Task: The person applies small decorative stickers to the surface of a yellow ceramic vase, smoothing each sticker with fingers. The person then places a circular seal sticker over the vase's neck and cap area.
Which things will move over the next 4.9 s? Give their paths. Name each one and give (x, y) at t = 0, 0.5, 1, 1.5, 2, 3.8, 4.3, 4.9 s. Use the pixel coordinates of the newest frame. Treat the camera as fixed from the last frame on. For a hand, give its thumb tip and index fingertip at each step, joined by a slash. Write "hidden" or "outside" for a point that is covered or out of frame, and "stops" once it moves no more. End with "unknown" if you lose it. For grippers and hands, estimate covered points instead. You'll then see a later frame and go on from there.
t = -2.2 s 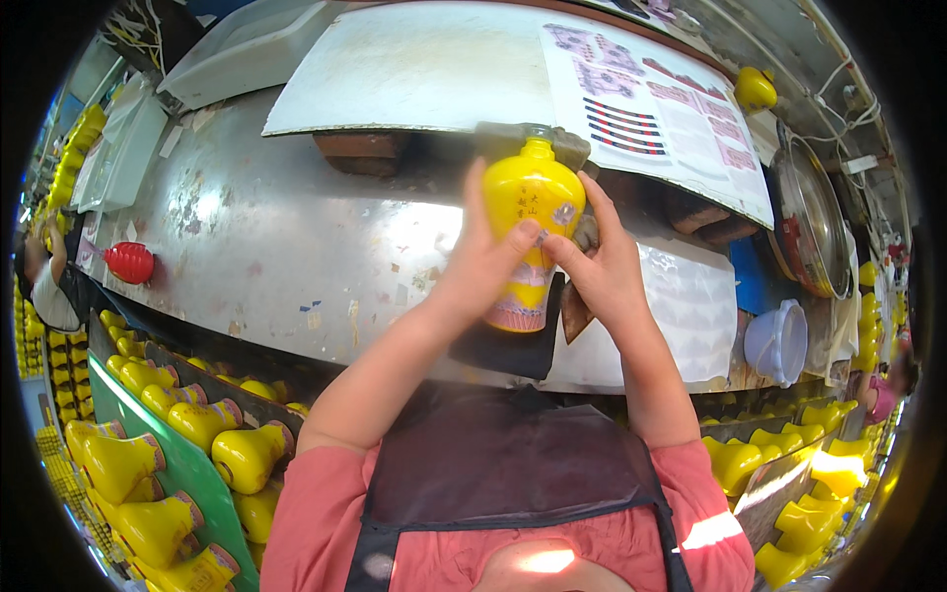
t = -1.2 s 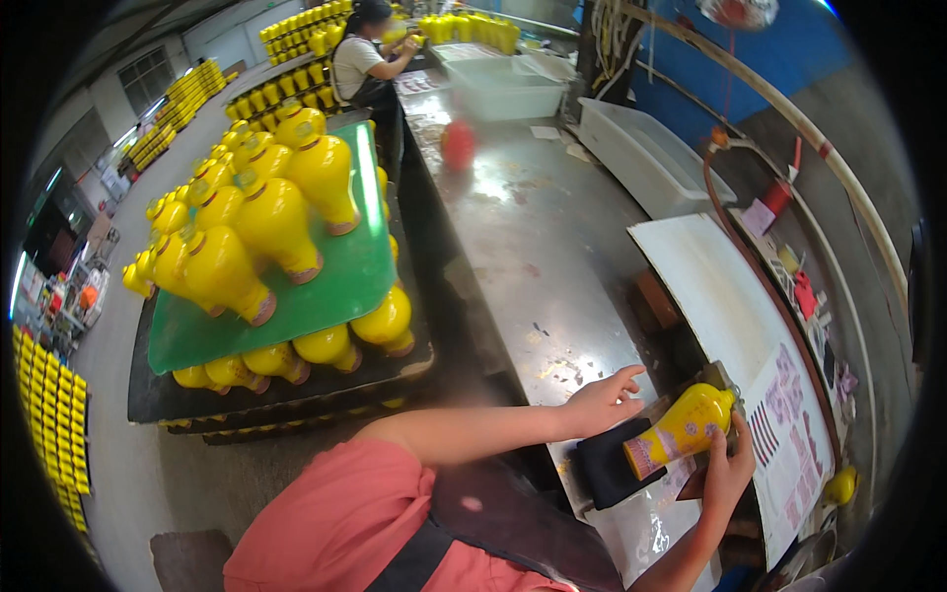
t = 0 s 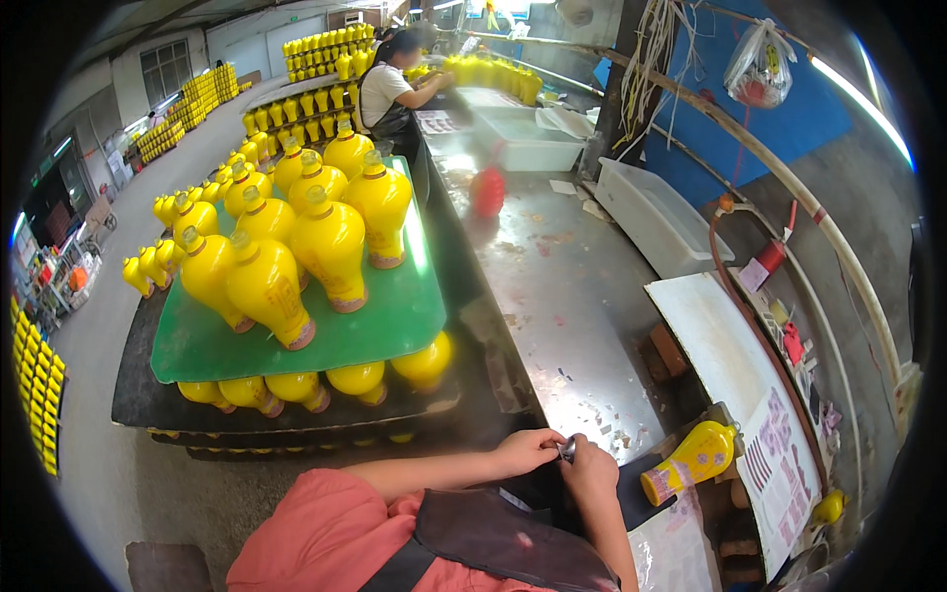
brown scraper with gray cloth end: (568, 450) (568, 450) (566, 450) (568, 449) (567, 450) (676, 510) (659, 517) (698, 500)
left hand: (557, 451)/(563, 443) (557, 453)/(561, 443) (551, 452)/(557, 443) (553, 456)/(560, 447) (553, 457)/(560, 449) (690, 426)/(694, 401) (688, 458)/(692, 415) (686, 476)/(705, 421)
right hand: (560, 462)/(578, 447) (559, 460)/(575, 445) (562, 456)/(577, 448) (561, 456)/(577, 448) (560, 461)/(576, 444) (703, 469)/(724, 463) (664, 482)/(723, 468) (712, 466)/(732, 455)

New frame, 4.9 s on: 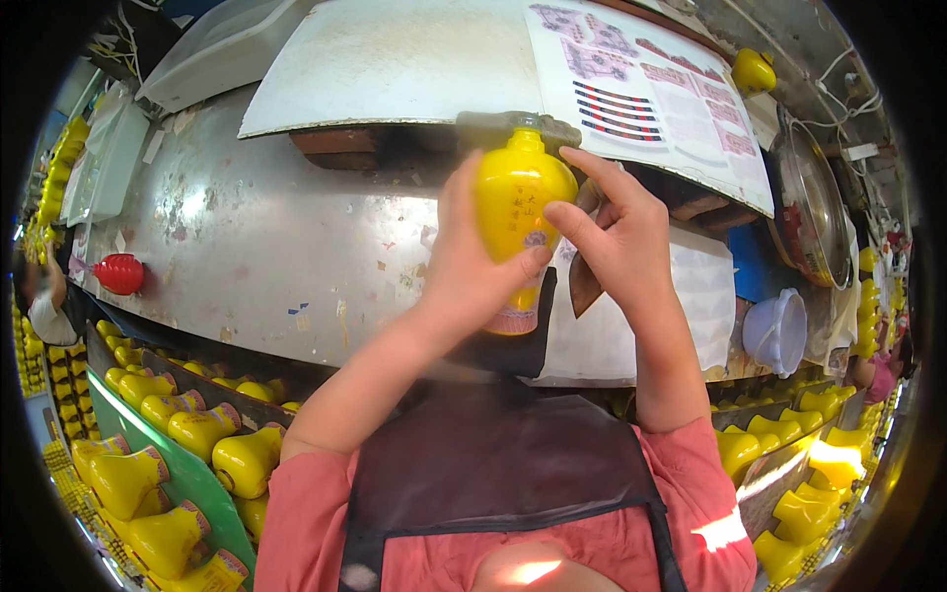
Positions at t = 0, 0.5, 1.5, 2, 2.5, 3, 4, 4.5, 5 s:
brown scraper with gray cloth end: (583, 274) (585, 260) (669, 247) (652, 238) (649, 251) (643, 254) (675, 220) (630, 223) (588, 244)
dark curved sticker strip with red marks: (618, 135) (618, 135) (618, 135) (618, 135) (618, 135) (618, 135) (643, 150) (550, 139) (539, 165)
left hand: (534, 244)/(474, 157) (515, 197)/(496, 151) (485, 185)/(491, 161) (486, 173)/(498, 148) (430, 171)/(472, 150) (423, 169)/(470, 165) (533, 228)/(469, 162) (507, 134)/(518, 151) (510, 154)/(499, 161)
right hand: (552, 213)/(567, 158) (549, 198)/(538, 160) (660, 181)/(660, 160) (648, 167)/(655, 142) (647, 190)/(659, 152) (643, 189)/(648, 179) (668, 151)/(655, 160) (580, 125)/(565, 146) (566, 159)/(566, 171)

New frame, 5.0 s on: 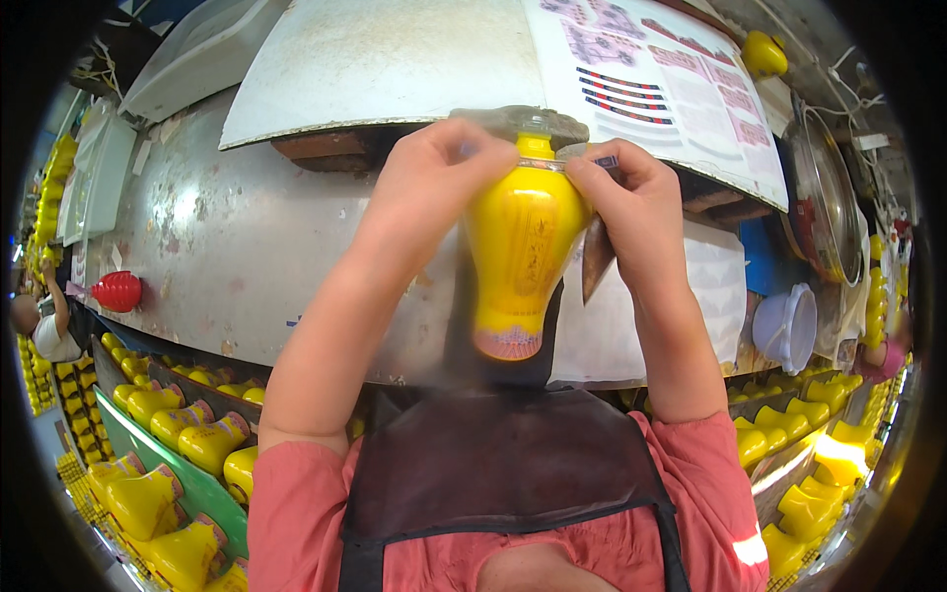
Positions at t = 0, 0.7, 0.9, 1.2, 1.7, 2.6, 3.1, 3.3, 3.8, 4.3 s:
yellow ceramic vase: (524, 244) (532, 280) (532, 286) (532, 289) (537, 295) (532, 302) (536, 300) (538, 305) (532, 303) (531, 321)
brown scraper with gray cloth end: (596, 252) (618, 322) (628, 326) (626, 322) (651, 282) (639, 336) (639, 332) (640, 332) (632, 348) (628, 342)
dark curved sticker strip with red marks: (542, 163) (558, 220) (560, 224) (558, 222) (563, 241) (553, 265) (558, 256) (560, 258) (547, 275) (543, 258)
left hand: (509, 154)/(498, 161) (518, 219)/(506, 211) (524, 219)/(514, 214) (522, 223)/(515, 215) (524, 235)/(518, 226) (513, 238)/(513, 226) (485, 237)/(499, 209) (498, 271)/(515, 239) (518, 243)/(544, 221) (563, 244)/(554, 207)
right hand: (571, 159)/(572, 171) (592, 221)/(592, 222) (594, 218)/(590, 217) (588, 221)/(591, 220) (623, 185)/(608, 156) (580, 272)/(564, 228) (582, 263)/(572, 218) (589, 264)/(575, 225) (572, 277)/(583, 242) (589, 257)/(586, 251)

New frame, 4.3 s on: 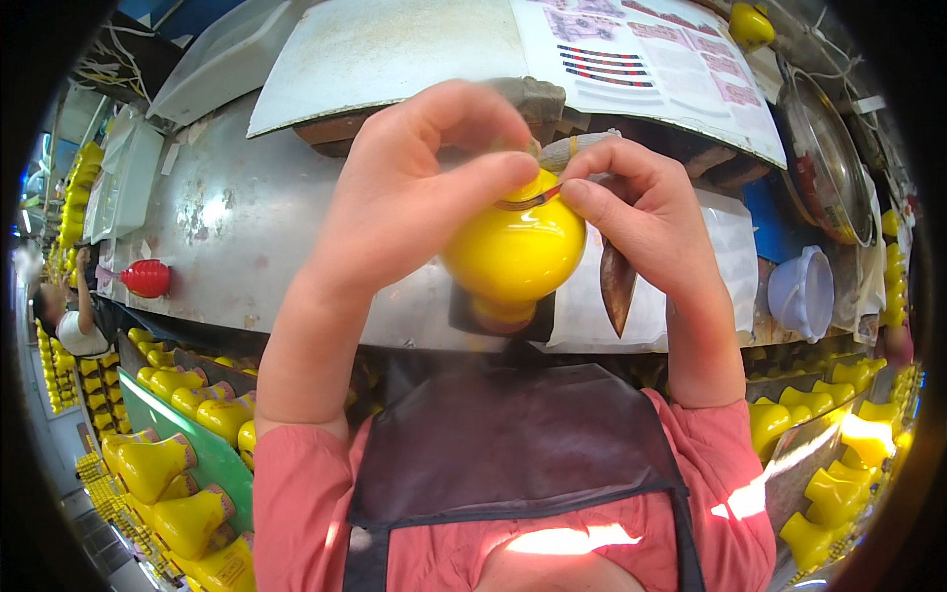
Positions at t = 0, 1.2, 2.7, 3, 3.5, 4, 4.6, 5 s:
yellow ceramic vase: (512, 246) (509, 249) (509, 222) (517, 221) (509, 219) (511, 218) (510, 234) (508, 249)
brown scraper with gray cloth end: (617, 275) (608, 274) (598, 245) (599, 239) (593, 234) (608, 238) (588, 294) (584, 311)
dark curved sticker strip with red marks: (530, 203) (517, 204) (523, 165) (521, 163) (517, 160) (513, 157) hidden hidden
left hand: (527, 164)/(519, 139) (507, 186)/(509, 152) (504, 170)/(513, 118) (518, 164)/(506, 114) (496, 143)/(520, 101) (494, 146)/(522, 99) (529, 140)/(519, 127) (524, 162)/(513, 133)
right hand: (568, 193)/(567, 191) (556, 197)/(543, 168) (548, 158)/(541, 146) (548, 153)/(544, 144) (533, 148)/(546, 148) (545, 160)/(550, 150) (566, 201)/(544, 171) (561, 212)/(547, 186)

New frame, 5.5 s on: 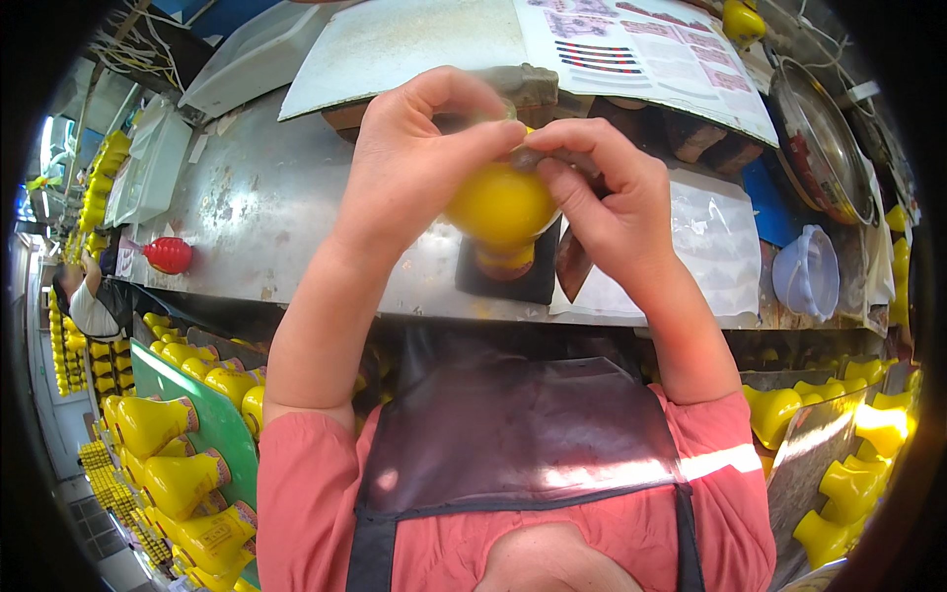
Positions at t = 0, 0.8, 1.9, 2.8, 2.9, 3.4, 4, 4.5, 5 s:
yellow ceramic vase: (502, 204) (502, 207) (496, 179) (490, 189) (488, 189) (491, 199) (501, 185) (496, 178) (489, 175)
brown scraper with gray cloth end: (573, 258) (564, 262) (584, 202) (571, 213) (578, 201) (580, 231) (590, 214) (577, 176) (579, 169)
dark curved sticker strip with red marks: hidden hidden (492, 126) (480, 128) (484, 129) (493, 148) (491, 133) (487, 116) (483, 116)
left hand: (511, 129)/(499, 119) (510, 139)/(500, 120) (485, 101)/(484, 85) (477, 95)/(479, 86) (477, 99)/(481, 92) (497, 117)/(490, 115) (486, 103)/(490, 89) (482, 95)/(478, 75) (470, 91)/(472, 77)
right hand: (549, 159)/(533, 135) (540, 178)/(529, 159) (543, 115)/(527, 97) (524, 125)/(503, 109) (531, 115)/(511, 99) (540, 141)/(527, 124) (553, 123)/(536, 108) (525, 92)/(508, 87) (519, 88)/(504, 80)

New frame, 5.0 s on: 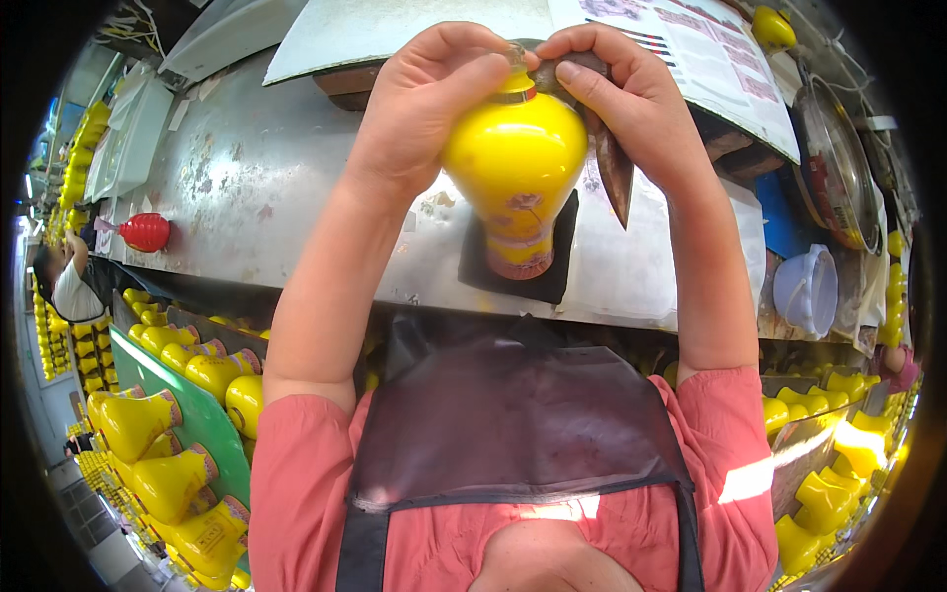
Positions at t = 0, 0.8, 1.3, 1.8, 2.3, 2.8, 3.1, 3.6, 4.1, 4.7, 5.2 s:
yellow ceramic vase: (515, 166) (515, 153) (527, 146) (526, 149) (531, 147) (530, 148) (531, 149) (531, 144) (532, 140) (532, 158) (532, 150)
brown scraper with gray cloth end: (614, 169) (610, 232) (610, 246) (596, 255) (595, 255) (593, 243) (593, 244) (596, 237) (601, 245) (597, 246) (589, 235)
dark curved sticker strip with red marks: (513, 96) (501, 72) (520, 69) (534, 66) (534, 70) (536, 71) (536, 72) (535, 70) (538, 68) (536, 81) (534, 79)
left hand: (501, 65)/(505, 50) (476, 40)/(499, 28) (469, 79)/(485, 62) (492, 117)/(482, 87) (549, 194)/(466, 102) (473, 105)/(514, 91) (465, 107)/(516, 96) (436, 107)/(484, 101) (421, 132)/(473, 107) (485, 179)/(480, 110) (527, 179)/(468, 113)
right hand: (557, 69)/(538, 56) (572, 151)/(557, 118) (595, 175)/(577, 139) (572, 183)/(585, 128) (567, 185)/(587, 129) (578, 182)/(592, 120) (579, 191)/(592, 125) (579, 187)/(592, 128) (576, 182)/(594, 122) (557, 179)/(588, 117) (553, 188)/(592, 114)

